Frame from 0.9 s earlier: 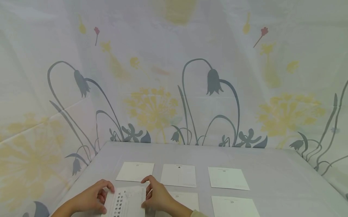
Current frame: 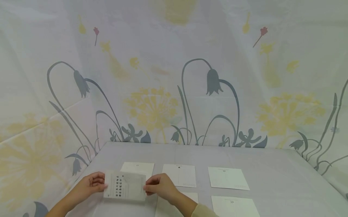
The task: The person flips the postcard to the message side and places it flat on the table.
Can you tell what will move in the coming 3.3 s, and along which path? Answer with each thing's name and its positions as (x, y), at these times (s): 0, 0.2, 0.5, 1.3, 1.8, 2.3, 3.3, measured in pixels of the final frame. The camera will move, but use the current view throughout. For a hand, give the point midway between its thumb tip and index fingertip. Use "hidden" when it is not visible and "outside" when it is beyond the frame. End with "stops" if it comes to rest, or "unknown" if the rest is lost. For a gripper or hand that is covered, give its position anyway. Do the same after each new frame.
white postcard with printed pattern: (125, 186) (125, 185) (125, 182) (123, 188) (126, 191) (127, 193) (125, 200)
left hand: (110, 182) (110, 182) (109, 181) (109, 184) (111, 183) (112, 187) (112, 193)
right hand: (145, 185) (146, 184) (147, 182) (146, 188) (148, 190) (150, 188) (149, 195)

